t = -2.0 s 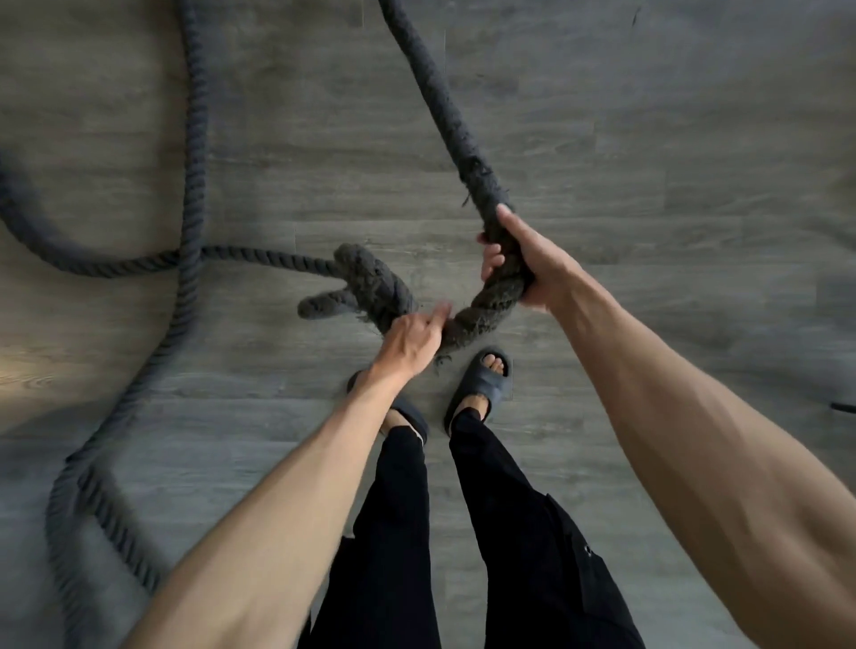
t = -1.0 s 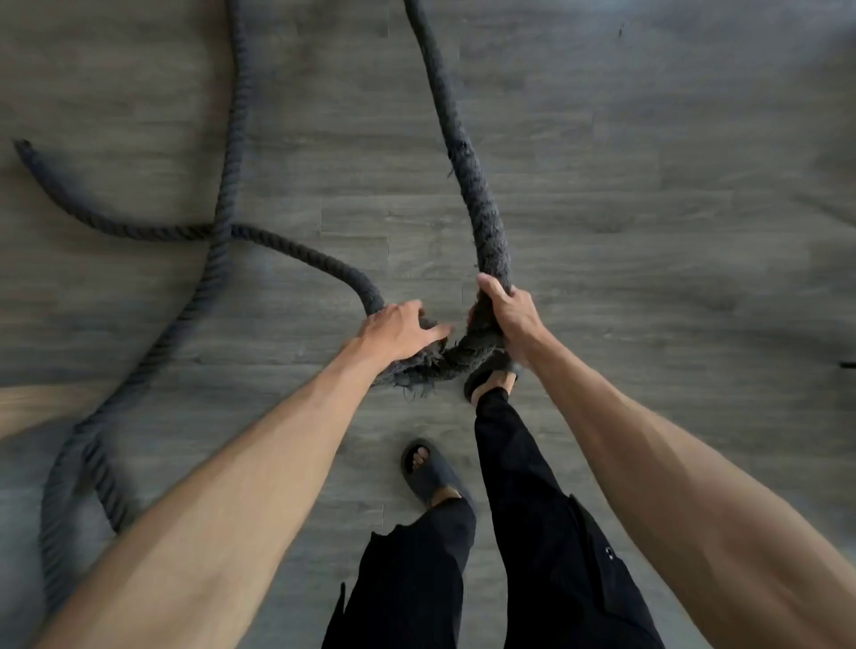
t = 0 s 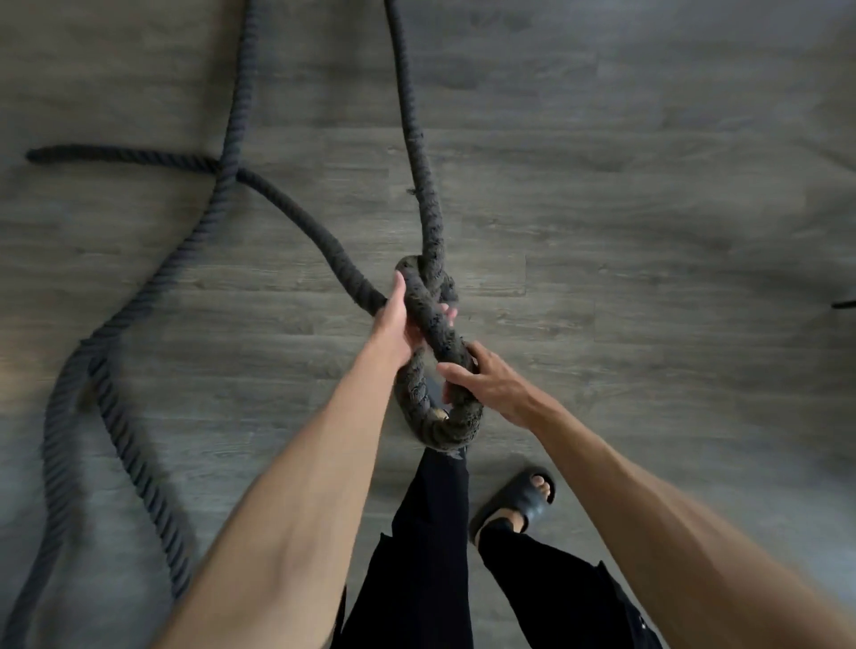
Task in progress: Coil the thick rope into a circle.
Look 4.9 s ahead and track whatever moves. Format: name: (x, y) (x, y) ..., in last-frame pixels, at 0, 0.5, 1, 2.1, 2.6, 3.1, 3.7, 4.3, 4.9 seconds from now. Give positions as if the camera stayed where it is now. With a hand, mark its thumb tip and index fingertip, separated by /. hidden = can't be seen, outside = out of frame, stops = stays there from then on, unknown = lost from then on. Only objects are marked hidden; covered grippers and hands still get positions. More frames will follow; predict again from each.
thick dark twisted rope: (439, 335) (501, 350) (491, 477) (578, 609) (662, 624) (679, 620) (559, 568) (602, 375) (578, 373)
left hand: (408, 275)/(436, 305) (548, 403)/(507, 377) (472, 453)/(480, 461) (549, 500)/(545, 516) (727, 615)/(710, 572) (714, 609)/(696, 577) (578, 426)/(579, 405) (561, 369)/(559, 339) (546, 383)/(531, 384)
right hand: (439, 377)/(449, 368) (556, 344)/(526, 373) (497, 578)/(493, 545) outside (730, 621)/(699, 600) (778, 616)/(753, 611) (623, 471)/(612, 467) (613, 384)/(632, 373) (544, 406)/(592, 381)

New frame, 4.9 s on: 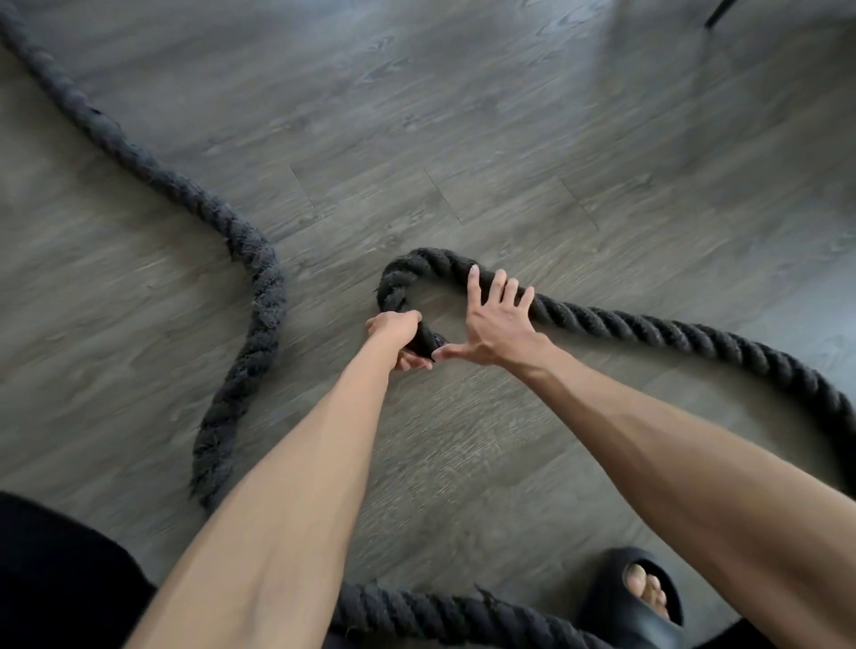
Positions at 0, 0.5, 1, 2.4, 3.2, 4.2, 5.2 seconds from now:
thick dark twisted rope: (448, 265) (433, 285) (444, 299) (446, 274) (456, 278) (462, 275) (485, 380)
left hand: (418, 317)/(404, 338) (420, 359)/(394, 279) (437, 369)/(377, 294) (415, 307)/(359, 289) (440, 314)/(381, 273) (452, 306)/(417, 257) (471, 312)/(445, 249)
right hand: (435, 354)/(480, 267) (441, 361)/(469, 286) (461, 338)/(486, 287) (446, 324)/(500, 273) (459, 315)/(517, 248) (464, 303)/(480, 245) (503, 306)/(502, 253)

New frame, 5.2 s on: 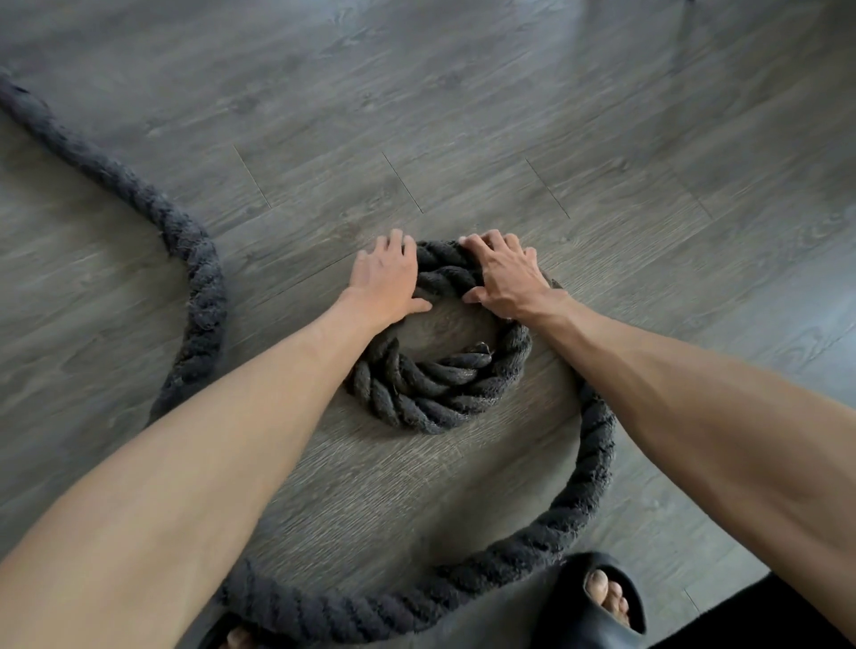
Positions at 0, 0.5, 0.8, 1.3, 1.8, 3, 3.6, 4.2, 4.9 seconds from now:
thick dark twisted rope: (441, 377) (434, 373) (425, 372) (436, 402) (430, 391) (418, 399) (285, 410) (229, 357) (177, 254)
left hand: (429, 305)/(401, 237) (399, 308)/(339, 270) (384, 313)/(315, 282) (413, 307)/(405, 229) (380, 310)/(339, 266) (434, 310)/(388, 234) (258, 308)/(162, 267) (131, 281)/(62, 259) (70, 262)/(27, 258)
right hand: (464, 298)/(464, 241) (475, 296)/(527, 250) (433, 309)/(504, 248) (440, 326)/(442, 238) (435, 319)/(513, 248) (452, 325)/(520, 264) (303, 330)/(358, 278) (240, 258)/(253, 193) (140, 171)/(152, 107)

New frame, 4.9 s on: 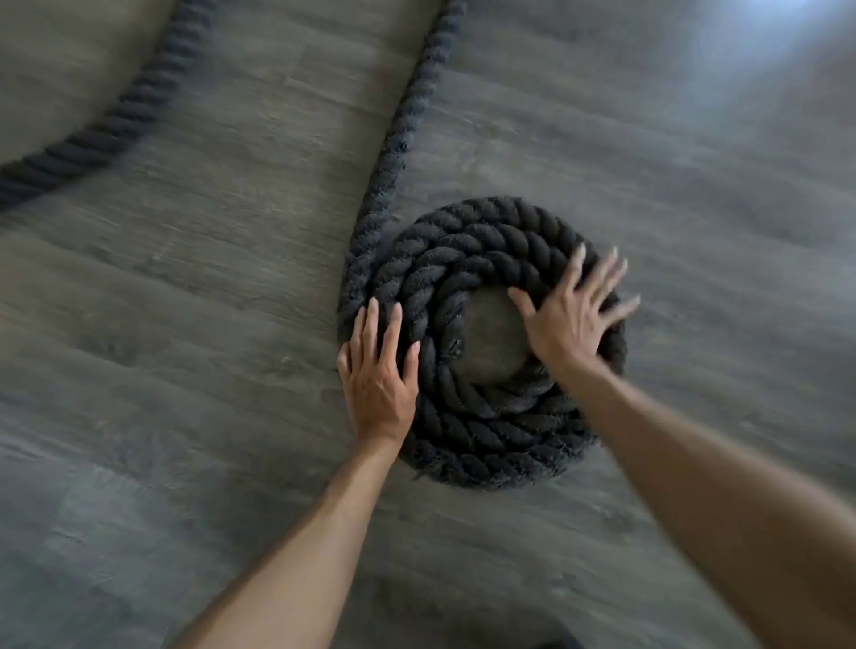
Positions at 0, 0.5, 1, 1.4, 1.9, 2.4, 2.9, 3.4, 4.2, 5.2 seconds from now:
thick dark twisted rope: (481, 399) (483, 338) (476, 334) (466, 301) (501, 219) (519, 182) (544, 116) (537, 109) (524, 100) (585, 9)
left hand: (412, 341)/(391, 309) (421, 308)/(393, 290) (422, 294)/(401, 285) (470, 194)/(426, 129) (481, 157)/(420, 101) (499, 127)/(426, 80) (509, 83)/(434, 71) (538, 13)/outside (542, 24)/outside outside
right hand: (518, 299)/(577, 262) (511, 247)/(546, 199) (530, 291)/(601, 281) (536, 251)/(595, 227) (552, 164)/(591, 119) (572, 151)/(636, 115) (573, 64)/(604, 17) (567, 54)/(598, 4) (579, 72)/(642, 87) outside

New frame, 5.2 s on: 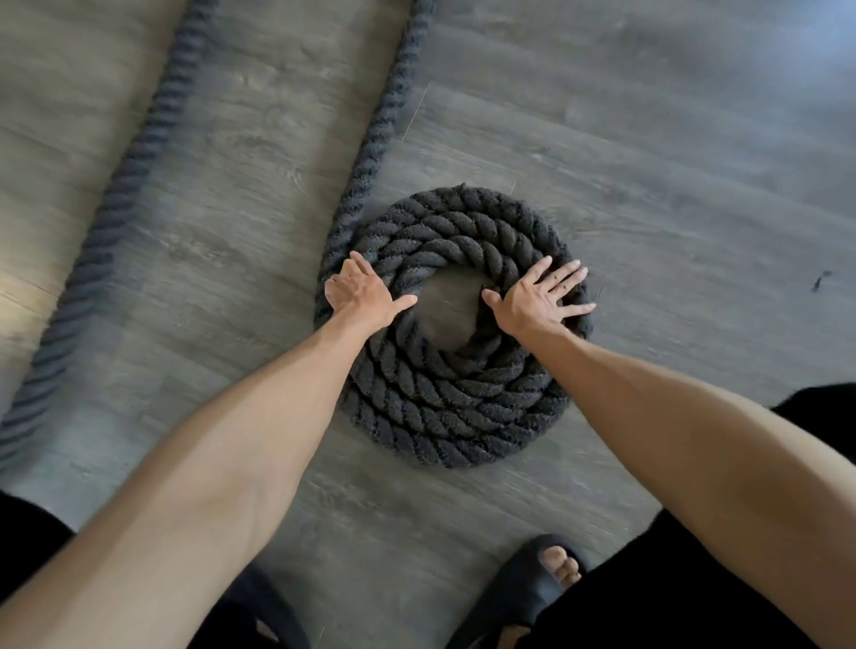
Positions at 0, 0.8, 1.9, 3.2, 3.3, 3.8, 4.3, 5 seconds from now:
thick dark twisted rope: (455, 361) (475, 286) (524, 197) (587, 84) (586, 86) (573, 82) (580, 25) outside
left hand: (422, 297)/(353, 253) (440, 201)/(395, 166) (496, 149)/(465, 87) (563, 19)/(514, 15) (573, 0)/outside (582, 6)/outside outside outside
right hand: (484, 290)/(550, 263) (508, 207)/(556, 176) (572, 154)/(604, 104) (623, 17)/outside (619, 33)/(684, 3) (617, 50)/(673, 7) outside outside

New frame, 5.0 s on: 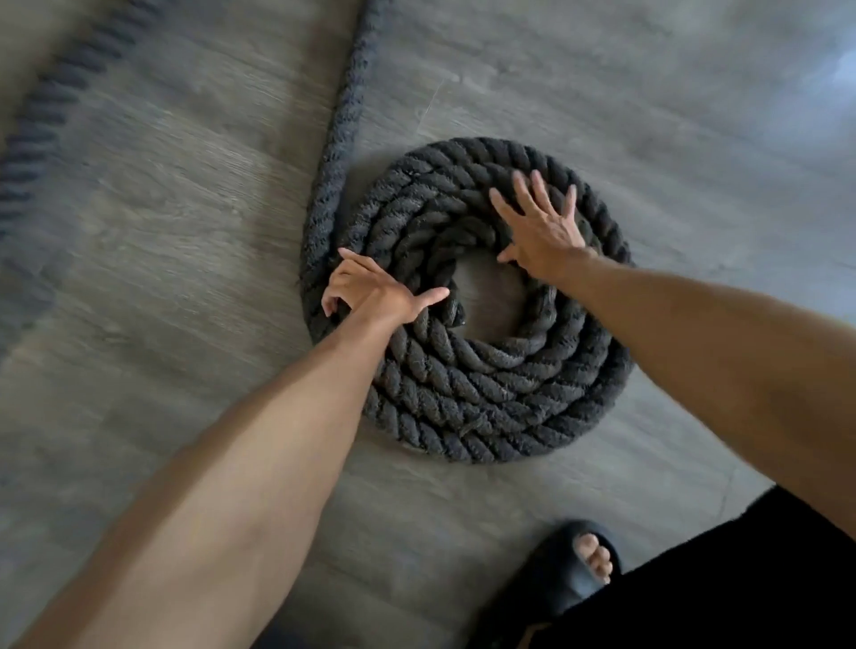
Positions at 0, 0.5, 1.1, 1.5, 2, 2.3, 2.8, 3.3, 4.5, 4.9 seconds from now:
thick dark twisted rope: (475, 352) (509, 314) (499, 239) (501, 219) (546, 135) (584, 94) (610, 60) (624, 29) outside outside
left hand: (456, 286)/(344, 255) (482, 251)/(370, 259) (468, 134)/(447, 81) (492, 118)/(465, 45) (523, 48)/(451, 22) (548, 24)/(464, 25) outside/(476, 22) outside/(509, 15) outside outside
right hand: (502, 258)/(524, 187) (535, 249)/(576, 203) (549, 222)/(610, 194) (566, 208)/(617, 183) (608, 97)/(636, 43) (625, 43)/outside (646, 15)/outside outside outside outside

